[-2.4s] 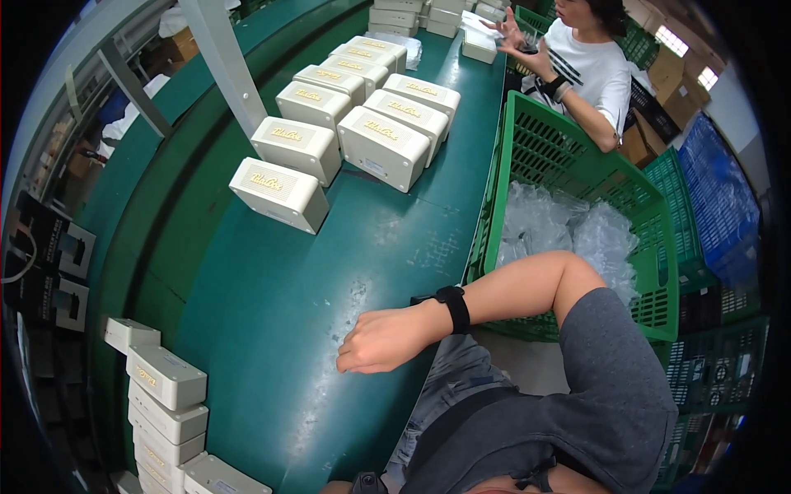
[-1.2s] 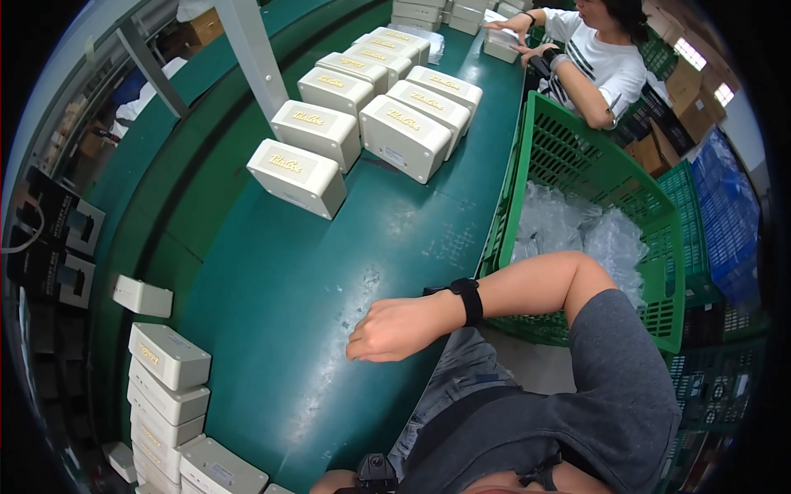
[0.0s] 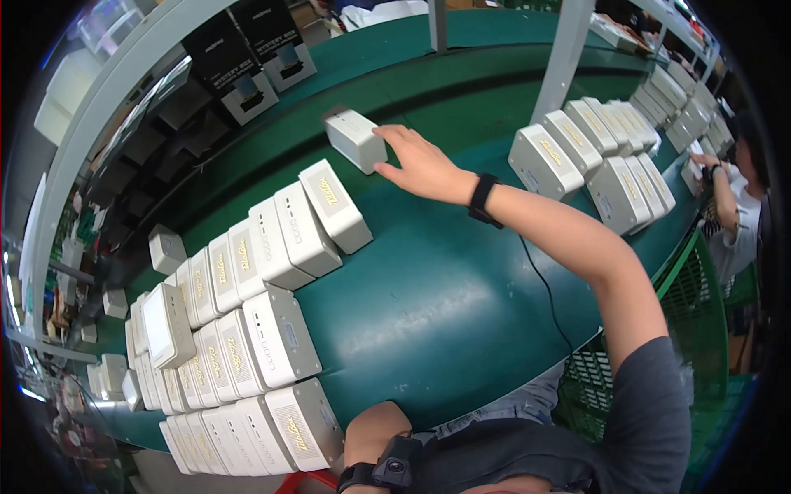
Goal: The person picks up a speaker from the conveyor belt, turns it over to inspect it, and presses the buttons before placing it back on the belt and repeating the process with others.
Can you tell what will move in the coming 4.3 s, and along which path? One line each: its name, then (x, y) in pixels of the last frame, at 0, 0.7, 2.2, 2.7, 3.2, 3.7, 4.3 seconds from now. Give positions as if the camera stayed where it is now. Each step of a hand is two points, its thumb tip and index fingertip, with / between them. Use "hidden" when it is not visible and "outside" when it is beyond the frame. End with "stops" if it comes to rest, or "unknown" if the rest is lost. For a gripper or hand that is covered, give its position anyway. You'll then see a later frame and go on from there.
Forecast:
white speaker with gold logo: (356, 141) (374, 138) (540, 241) (543, 245) (568, 236) (610, 279) (606, 287)
right hand: (380, 167)/(372, 135) (387, 136)/(395, 119) (573, 227)/(530, 228) (581, 238)/(532, 234) (573, 273)/(559, 210) (586, 319)/(603, 224) (566, 317)/(586, 250)

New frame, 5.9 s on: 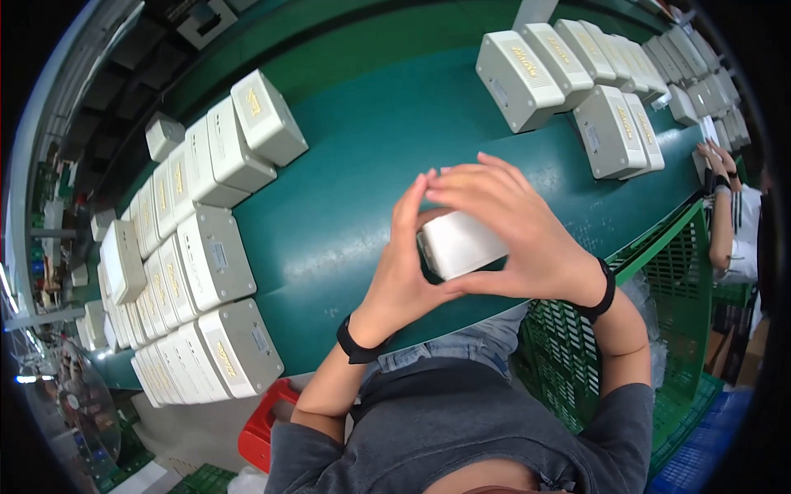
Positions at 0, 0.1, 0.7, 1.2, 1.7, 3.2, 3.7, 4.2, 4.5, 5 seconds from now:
white speaker with gold logo: (460, 243) (452, 216) (375, 240) (374, 235) (378, 267) (661, 147) stops
left hand: (483, 281)/(433, 189) (459, 267)/(414, 192) (265, 245)/(320, 197) (282, 265)/(287, 198) (391, 331)/(288, 242) outside (404, 486)/(438, 483) outside/(403, 485) outside (371, 484)/(390, 479)
right hand: (452, 270)/(444, 193) (501, 245)/(495, 136) (440, 334)/(436, 215) (471, 257)/(434, 192) (467, 219)/(413, 248) (660, 159)/(677, 158) (639, 188)/(647, 128) (507, 462)/(480, 467) (508, 458)/(496, 460) (510, 398)/(501, 407)

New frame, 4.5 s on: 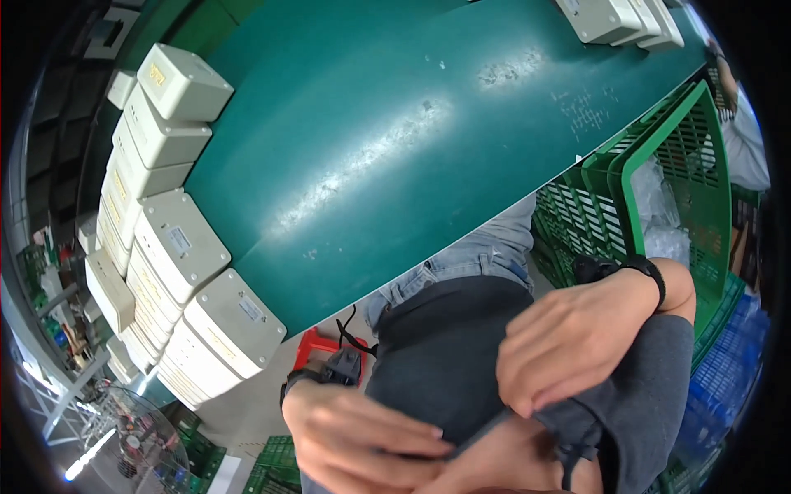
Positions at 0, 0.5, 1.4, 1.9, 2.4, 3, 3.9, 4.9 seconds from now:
left hand: (392, 487)/(404, 483) (382, 465)/(405, 454) (385, 360)/(385, 342) (402, 329)/(410, 316) (469, 317)/(501, 314) (381, 368)/(387, 345) (349, 389)/(357, 366) unknown
right hand: (542, 409)/(528, 412) (534, 335)/(524, 349) (552, 299)/(540, 286) (548, 296)/(534, 281) (535, 243)/(517, 216) (533, 259)/(516, 237) (535, 273)/(527, 260) (519, 232)/(504, 210)

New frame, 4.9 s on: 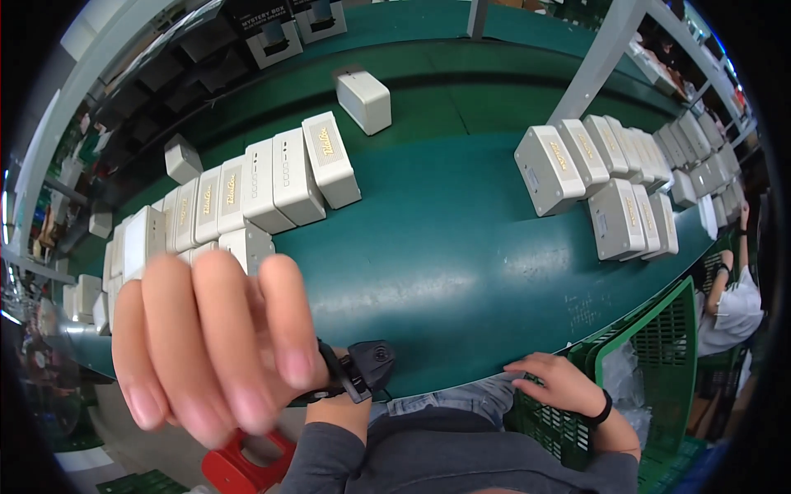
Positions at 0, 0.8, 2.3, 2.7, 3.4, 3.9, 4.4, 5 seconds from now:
white speaker with gold logo: (363, 101) (368, 99) (563, 166) (565, 169) (556, 181) (552, 170) (549, 181) (539, 172)
left hand: (204, 440)/(162, 421) (91, 311)/(76, 200) (538, 177)/(445, 99) (435, 128)/(477, 114) (437, 149)/(483, 143) (422, 142)/(466, 118) (458, 142)/(491, 139) (476, 140)/(447, 96)
right hand: (519, 383)/(513, 366) (386, 105)/(386, 74) (622, 196)/(570, 170) (553, 286)/(589, 183) (537, 284)/(602, 195) (537, 291)/(583, 178) (552, 254)/(576, 174) (557, 211)/(528, 180)

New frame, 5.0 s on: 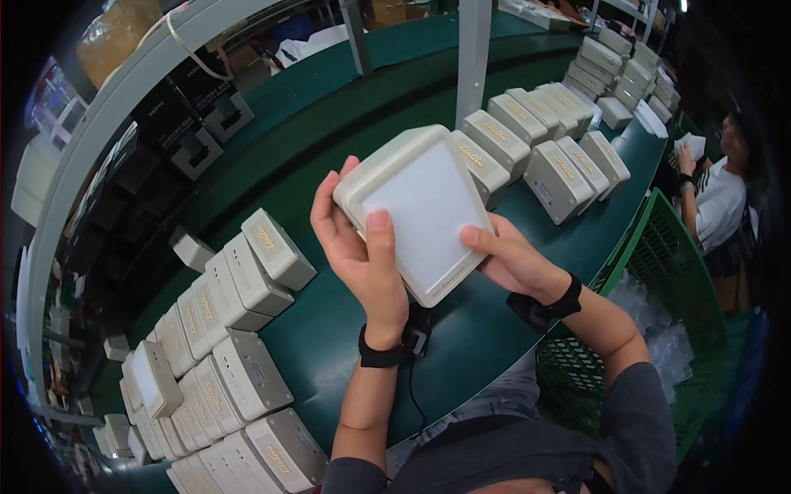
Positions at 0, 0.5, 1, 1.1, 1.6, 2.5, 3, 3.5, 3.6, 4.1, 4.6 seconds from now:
white speaker with gold logo: (417, 214) (416, 207) (426, 231) (428, 252) (414, 291) (740, 162) (643, 105) (607, 140) (603, 140) (596, 146) (581, 153)
left hand: (358, 208)/(330, 171) (305, 218)/(353, 157) (295, 231)/(347, 154) (312, 251)/(347, 157) (418, 329)/(348, 248) (197, 461)/(146, 316) (265, 491)/outside (251, 454)/(325, 443) (255, 455)/(328, 437) (353, 473)/(422, 428) (368, 487)/(391, 472)
right hand: (470, 223)/(442, 201) (457, 266)/(472, 186) (490, 254)/(458, 207) (493, 239)/(445, 226) (481, 257)/(435, 222) (715, 221)/(713, 174) (658, 114)/(667, 111) (617, 150)/(632, 127) (612, 155)/(625, 128) (605, 157)/(613, 140) (548, 142)/(541, 124)

